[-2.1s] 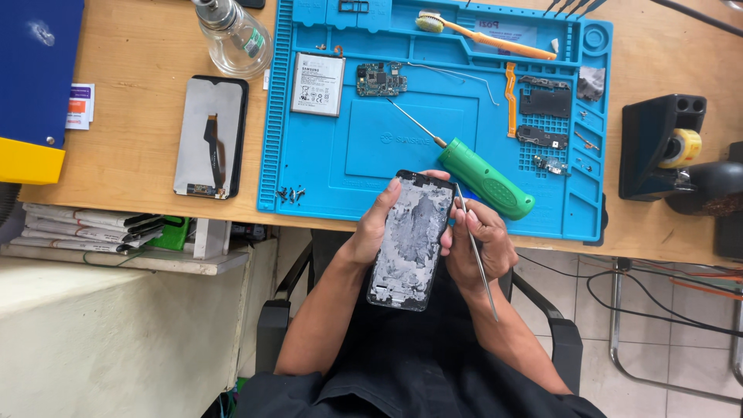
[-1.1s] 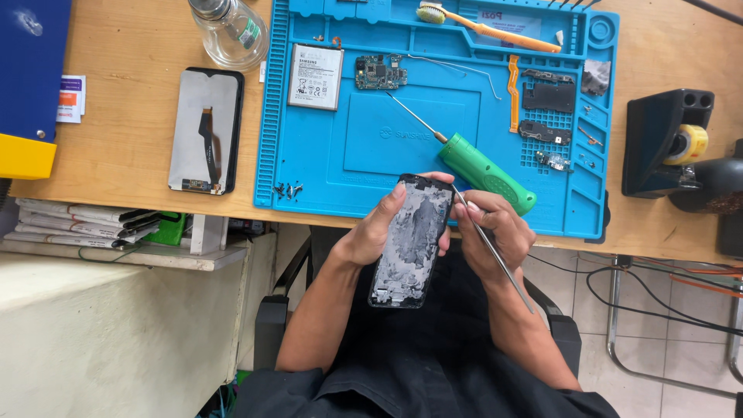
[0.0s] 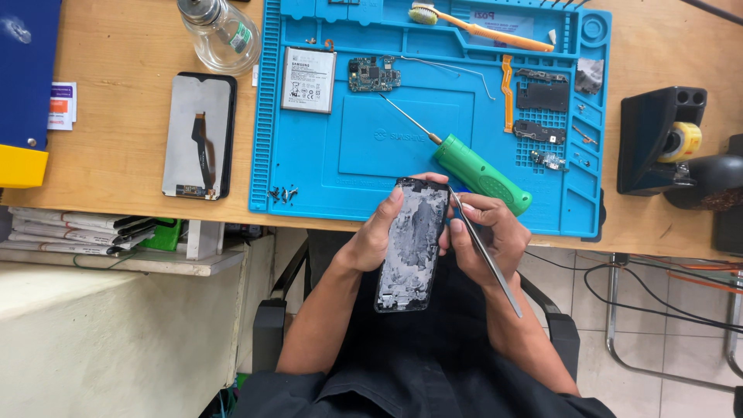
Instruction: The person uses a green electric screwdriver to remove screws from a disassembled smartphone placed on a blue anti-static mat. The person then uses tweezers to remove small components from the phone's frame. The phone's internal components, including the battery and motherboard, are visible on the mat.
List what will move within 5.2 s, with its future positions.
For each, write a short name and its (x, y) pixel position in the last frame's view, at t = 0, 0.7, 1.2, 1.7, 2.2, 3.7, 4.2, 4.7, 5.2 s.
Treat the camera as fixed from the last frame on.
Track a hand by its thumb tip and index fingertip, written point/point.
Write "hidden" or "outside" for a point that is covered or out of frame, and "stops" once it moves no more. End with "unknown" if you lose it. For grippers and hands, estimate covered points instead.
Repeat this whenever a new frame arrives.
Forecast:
black smartphone frame with gray residue: (412, 244) (407, 244) (405, 244) (404, 243) (403, 245) (406, 242) (404, 248) (404, 219) (427, 207)
metal tweezers: (486, 253) (477, 231) (486, 231) (475, 213) (472, 211) hidden hidden (484, 201) (497, 222)
left hand: (405, 193)/(448, 178) (396, 190)/(444, 174) (388, 185)/(444, 173) (386, 181)/(446, 172) (391, 187)/(448, 179) (397, 181)/(448, 170) (398, 185)/(452, 178) (374, 188)/(400, 143) (422, 246)/(389, 161)
right hand: (452, 215)/(462, 217) (472, 235)/(458, 208) (472, 223)/(472, 213) (479, 219)/(480, 211) (479, 217)/(475, 205) (458, 201)/(447, 183) (472, 197)/(470, 174) (484, 209)/(483, 190) (495, 226)/(493, 213)

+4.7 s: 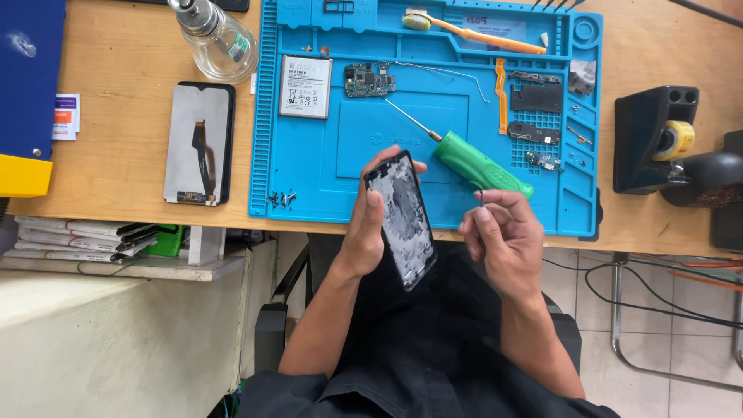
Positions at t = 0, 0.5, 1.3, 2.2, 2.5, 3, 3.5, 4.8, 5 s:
black smartphone frame with gray residue: (402, 221) (424, 209) (443, 196) stops
green electric screwdriver: (481, 166) (481, 166) (481, 166) (499, 125) (509, 121) (704, 146) (696, 223) (727, 228) (727, 228)
metal tweezers: (481, 202) (494, 223) (455, 246) (540, 119) (525, 117) hidden hidden outside outside
left hand: (370, 191)/(396, 146) (420, 248)/(386, 164) (440, 244)/(442, 239) (302, 203)/(289, 202) (280, 200)/(285, 188) (325, 205)/(323, 187) (415, 228)/(405, 166) stops
right hand: (481, 210)/(479, 191) (492, 227)/(490, 214) (461, 250)/(456, 244) (490, 135)/(538, 111) (495, 130)/(521, 96) (697, 139)/outside (687, 215)/(734, 223) outside outside

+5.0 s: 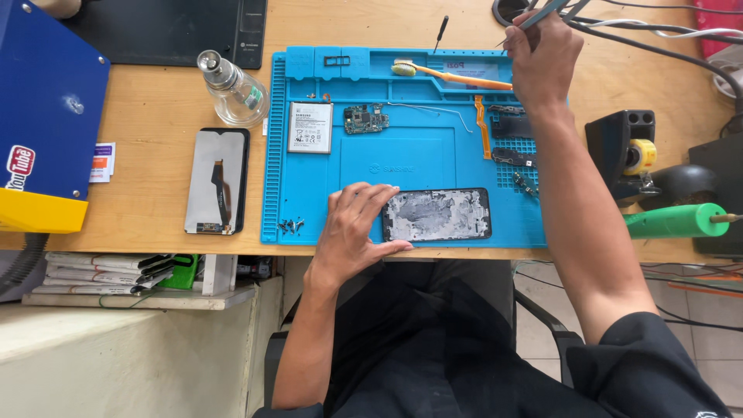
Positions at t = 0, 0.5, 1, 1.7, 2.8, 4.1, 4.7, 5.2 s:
black smartphone frame with gray residue: (435, 215) (435, 215) (429, 217) (395, 239) (399, 254) (397, 250) stops
green electric screwdriver: (679, 222) (679, 222) (679, 222) (511, 323) (453, 302) (448, 296) stops
metal tweezers: (541, 14) (518, 14) hidden hidden hidden hidden hidden hidden
left hand: (413, 248)/(396, 190) (411, 245)/(398, 191) (414, 252)/(384, 198) (337, 198)/(391, 173) (365, 192)/(421, 192) (410, 219)/(421, 190) (411, 228)/(423, 193) (412, 225)/(423, 192)
right hand: (514, 22)/(513, 26) (493, 36)/(504, 44) (697, 228)/outside (484, 317)/(514, 294) (439, 301)/(435, 245) (437, 298)/(430, 248) stops

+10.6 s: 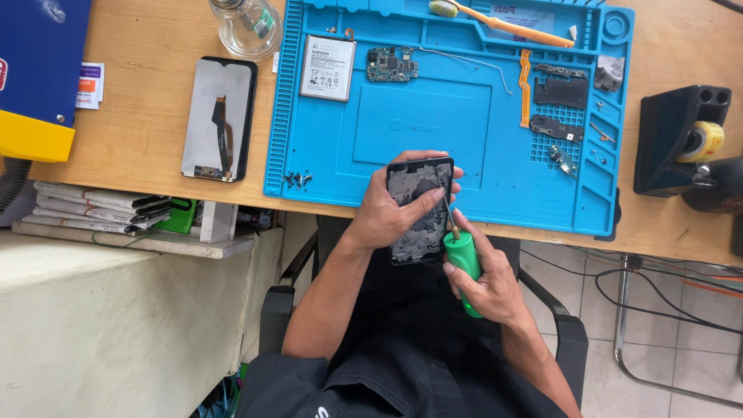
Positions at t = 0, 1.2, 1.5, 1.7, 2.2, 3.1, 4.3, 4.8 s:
black smartphone frame with gray residue: (419, 211) (405, 191) (410, 183) (401, 206) (403, 212) (404, 210) (410, 214) (428, 173)
green electric screwdriver: (464, 271) (482, 286) (484, 315) (458, 313) (464, 303) (472, 286) (480, 264) (503, 286)
left hand: (445, 191)/(450, 152) (363, 160)/(376, 114) (368, 227)/(372, 130) (345, 167)/(406, 132) (355, 143)/(426, 139) (355, 146)/(426, 136) (408, 186)/(435, 142) (418, 209)/(375, 127)
right hand: (448, 266)/(453, 216) (468, 286)/(470, 227) (484, 300)/(440, 271) (454, 305)/(418, 276) (448, 304)/(427, 282) (459, 282)/(443, 264) (465, 267)/(452, 249) (503, 279)/(473, 250)

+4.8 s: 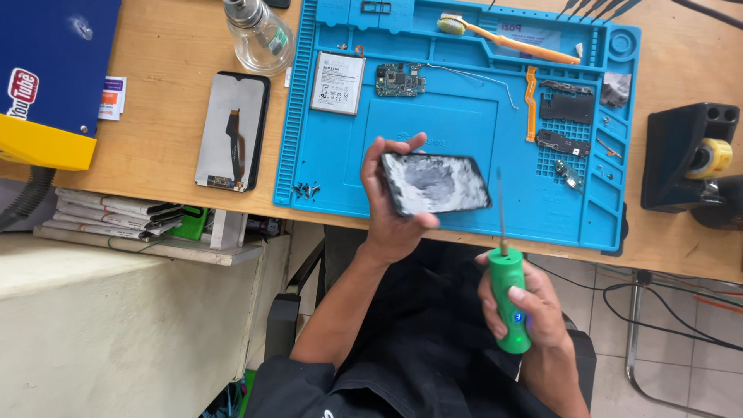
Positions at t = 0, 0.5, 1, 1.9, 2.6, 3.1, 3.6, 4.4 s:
black smartphone frame with gray residue: (435, 185) (467, 193) (474, 193) stops
green electric screwdriver: (510, 297) (473, 296) (473, 314) (464, 320) (465, 317) stops
left hand: (425, 219)/(384, 139) (452, 240)/(412, 178) (435, 234)/(427, 203) (432, 230)/(431, 203) stops
right hand: (509, 290)/(480, 261) (464, 285)/(439, 267) (463, 290)/(432, 284) (459, 291)/(430, 279) (461, 288)/(432, 277) stops

